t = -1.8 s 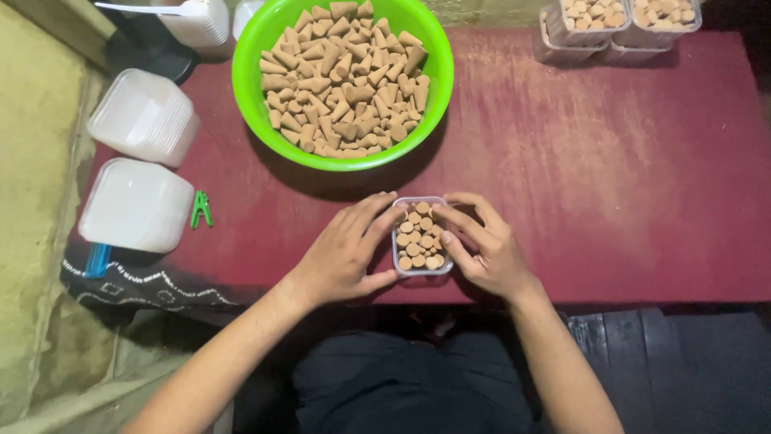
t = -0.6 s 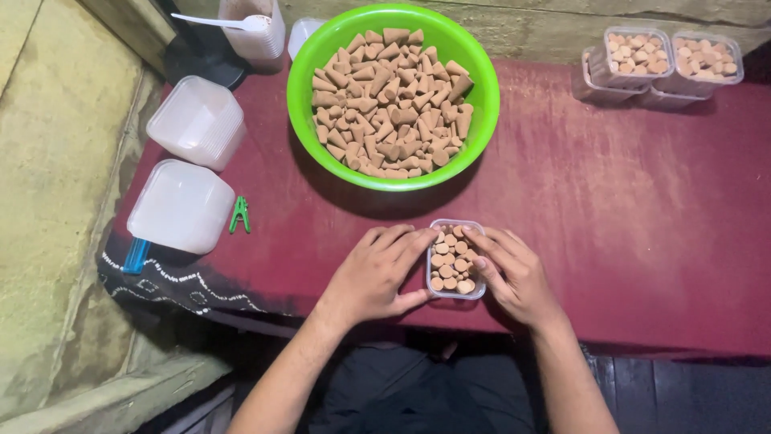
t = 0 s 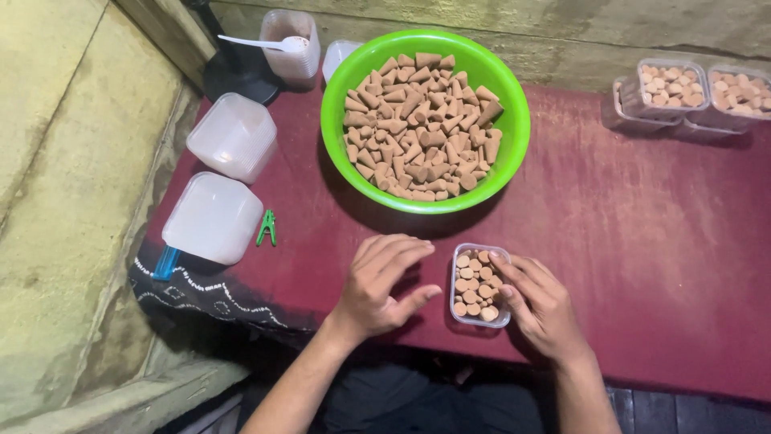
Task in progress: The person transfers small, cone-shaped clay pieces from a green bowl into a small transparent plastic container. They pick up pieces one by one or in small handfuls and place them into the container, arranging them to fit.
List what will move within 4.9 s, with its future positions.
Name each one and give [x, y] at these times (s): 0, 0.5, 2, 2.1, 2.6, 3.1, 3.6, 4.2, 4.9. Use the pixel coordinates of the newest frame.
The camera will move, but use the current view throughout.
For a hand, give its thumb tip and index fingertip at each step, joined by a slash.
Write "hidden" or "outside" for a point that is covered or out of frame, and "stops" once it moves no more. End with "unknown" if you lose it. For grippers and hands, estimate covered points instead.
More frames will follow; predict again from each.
tan clay cone: hidden hidden hidden hidden hidden [509, 295] [517, 302] [513, 305] [509, 321]
left hand: [441, 291]/[430, 253] [403, 234]/[402, 225] [398, 135]/[393, 116] [404, 137]/[394, 117] [443, 188]/[452, 165] [509, 302]/[522, 280] [501, 324]/[506, 314] [481, 322]/[496, 313] [471, 311]/[458, 290]
right hand: [504, 288]/[494, 257] [517, 277]/[510, 255] [526, 287]/[510, 284] [527, 287]/[511, 284] [527, 286]/[516, 277] [512, 302]/[519, 289] [511, 305]/[518, 305] [516, 312]/[515, 310] [517, 333]/[522, 328]

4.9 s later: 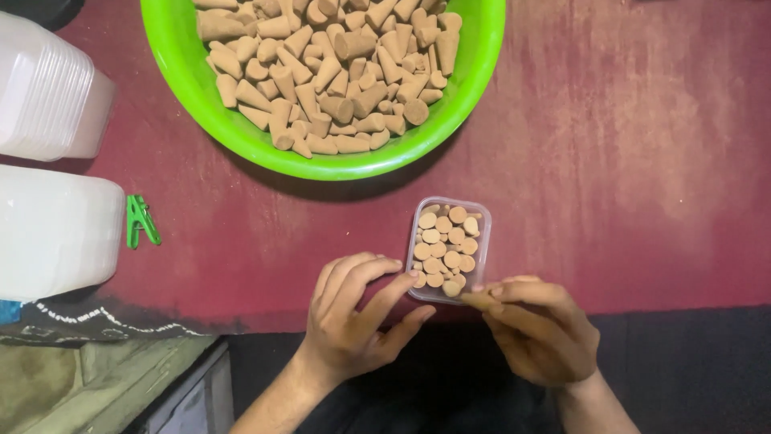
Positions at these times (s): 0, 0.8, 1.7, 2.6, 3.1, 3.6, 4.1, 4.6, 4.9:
small clear plastic container of clay cones: [448, 251] [451, 252] [435, 263] [430, 258] [434, 268] stops
tan clay cone: [479, 300] [527, 290] [517, 272] [439, 257] [461, 274] [446, 264] [434, 262] [487, 239] [456, 247]
left hand: [430, 305]/[411, 280] [456, 299]/[443, 276] [437, 340]/[407, 306] [431, 305]/[428, 271] [423, 346]/[424, 272] [404, 272]/[425, 265] [407, 275]/[425, 263] [423, 337]/[407, 248] [459, 320]/[428, 243]
right hand: [490, 313]/[496, 310] [536, 301]/[561, 295] [521, 279]/[535, 273] [451, 260]/[443, 264] [477, 284]/[483, 267] [471, 264]/[456, 261] [468, 264]/[442, 261] [494, 248]/[507, 233] [470, 257]/[475, 243]

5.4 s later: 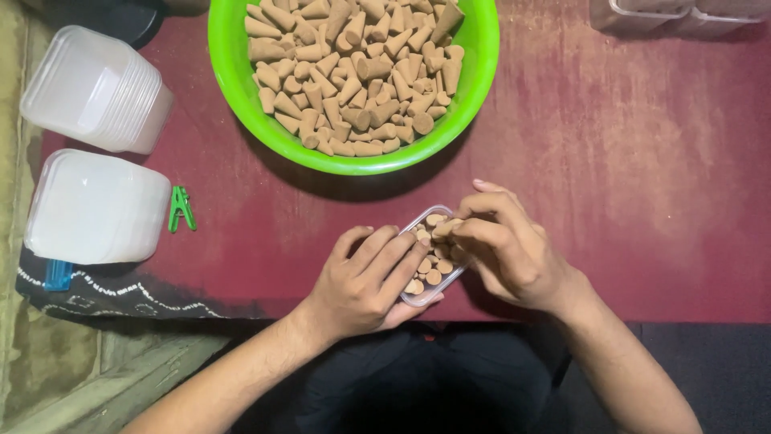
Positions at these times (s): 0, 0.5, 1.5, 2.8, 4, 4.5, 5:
small clear plastic container of clay cones: [431, 254] [425, 257] [421, 263] [425, 255] [416, 261] [420, 253] [420, 254]
tan clay cone: [447, 228] [449, 220] [438, 225] [494, 245] [429, 222] stops
left hand: [437, 292]/[429, 244] [435, 289]/[429, 222] [438, 319]/[431, 233] [422, 226]/[423, 204] [419, 235]/[420, 213] [425, 232]/[406, 210] [422, 234]/[405, 206]
right hand: [455, 237]/[449, 227] [460, 231]/[460, 219] [443, 231]/[440, 217] [500, 251]/[502, 239] [436, 233]/[430, 231] [432, 226]/[440, 201] [426, 223]/[427, 206]

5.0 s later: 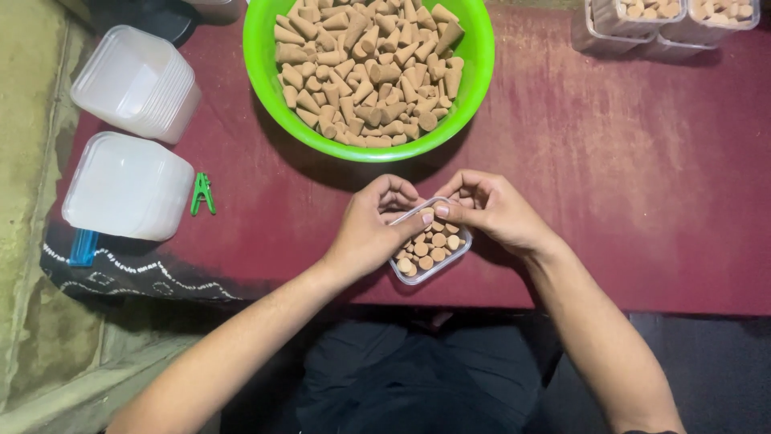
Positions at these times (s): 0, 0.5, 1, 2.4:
left hand: [430, 221]/[415, 198] [411, 264]/[402, 216] [408, 262]/[404, 217] [410, 270]/[411, 259]
right hand: [434, 213]/[434, 199] [428, 213]/[433, 202] [432, 252]/[435, 206] [441, 261]/[440, 231]

